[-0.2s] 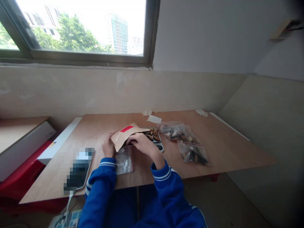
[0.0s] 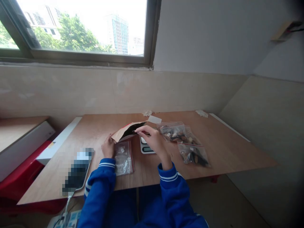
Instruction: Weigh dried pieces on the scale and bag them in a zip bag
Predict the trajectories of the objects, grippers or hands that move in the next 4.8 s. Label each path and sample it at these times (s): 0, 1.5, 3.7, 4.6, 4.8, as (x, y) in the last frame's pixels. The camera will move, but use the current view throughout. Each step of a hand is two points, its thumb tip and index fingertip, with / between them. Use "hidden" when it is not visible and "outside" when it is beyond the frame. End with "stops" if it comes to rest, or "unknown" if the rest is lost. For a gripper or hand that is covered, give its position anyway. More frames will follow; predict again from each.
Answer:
brown paper pouch: (127, 132) (125, 124) (128, 137) (123, 121) (126, 124)
right hand: (140, 132)/(136, 132) (171, 141)/(165, 139) (126, 144)/(121, 144) (151, 141)/(149, 141) (151, 141)/(147, 140)

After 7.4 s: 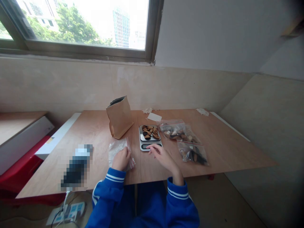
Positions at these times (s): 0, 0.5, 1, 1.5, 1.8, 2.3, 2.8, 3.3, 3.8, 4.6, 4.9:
clear zip bag: (121, 152) (130, 149) (129, 141) (135, 143) (138, 143) (139, 145) (134, 143) stops
dark dried piece: (147, 136) (147, 136) (147, 136) (147, 136) (147, 136) (147, 137) (146, 137) (149, 132) (138, 133) hidden hidden
handful of brown dried pieces: (156, 133) (156, 133) (156, 133) (156, 132) (157, 127) (141, 132) hidden hidden hidden hidden hidden
left hand: (129, 151)/(129, 155) (134, 147)/(132, 153) (123, 135)/(122, 143) (130, 136)/(129, 144) (134, 136)/(133, 145) (135, 137)/(135, 144) (127, 137)/(129, 145) (128, 137)/(130, 145) (132, 138)/(133, 145) stops
right hand: (150, 147)/(146, 148) (137, 144)/(137, 146) (153, 134)/(152, 127) (155, 132)/(153, 130) (153, 125)/(152, 125) (137, 131)/(136, 129) (143, 136)/(143, 132) (150, 131)/(147, 130) (135, 133)/(134, 132) (149, 132)/(149, 129) (150, 126)/(149, 124)

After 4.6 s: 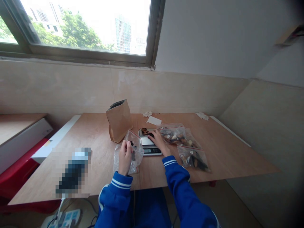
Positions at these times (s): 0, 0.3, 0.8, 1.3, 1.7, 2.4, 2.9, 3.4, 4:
clear zip bag: (135, 148) (136, 148) (136, 151) (135, 147) (134, 146) (135, 148) (136, 141) (141, 151) (140, 153)
handful of brown dried pieces: (151, 134) (153, 131) (135, 143) (134, 146) (132, 144) hidden hidden hidden hidden
handful of brown dried pieces: (144, 131) (144, 131) (144, 131) (143, 131) (145, 133) (133, 143) hidden hidden hidden
left hand: (130, 142)/(130, 149) (131, 142)/(131, 150) (130, 143)/(131, 150) (128, 142)/(130, 150) (126, 142)/(127, 150) (128, 144)/(128, 152) (132, 145)/(135, 150) (127, 144)/(130, 143) (124, 145)/(126, 144)
right hand: (149, 135)/(148, 133) (150, 129)/(149, 128) (134, 147)/(132, 144) (143, 132)/(141, 126) (144, 133)/(143, 131) (134, 138)/(134, 143) (140, 148)/(144, 135) (157, 141)/(147, 140) (154, 144)/(149, 145)

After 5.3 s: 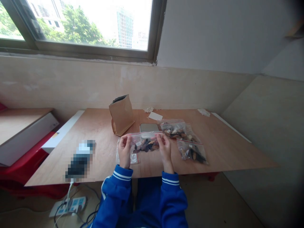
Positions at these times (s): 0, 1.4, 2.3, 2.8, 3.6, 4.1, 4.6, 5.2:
left hand: (131, 137)/(131, 137) (136, 139)/(135, 138) (139, 142)/(139, 142) (139, 142)/(138, 141) (137, 140)/(137, 139) (140, 141)/(140, 140) stops
right hand: (157, 135)/(155, 136) (152, 136)/(151, 138) (150, 141)/(149, 140) (148, 140)/(147, 140) (149, 140)/(147, 140) (149, 138)/(149, 140) (147, 140)/(146, 141) (146, 141)/(146, 142)

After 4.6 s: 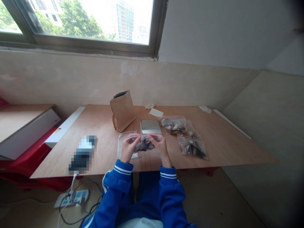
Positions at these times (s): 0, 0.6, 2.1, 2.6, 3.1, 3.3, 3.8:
clear zip bag: (144, 142) (144, 143) (141, 143) (140, 143) (141, 144) (156, 141) (177, 129)
left hand: (141, 137)/(141, 137) (141, 137)/(140, 137) (139, 137)/(138, 138) (131, 133)/(136, 138) (126, 133)/(135, 139) (124, 133)/(131, 136) unknown
right hand: (148, 136)/(147, 136) (147, 136)/(147, 137) (143, 137)/(143, 139) (149, 133)/(143, 138) (157, 132)/(148, 140) (173, 128)/(165, 136) (186, 118)/(189, 118)

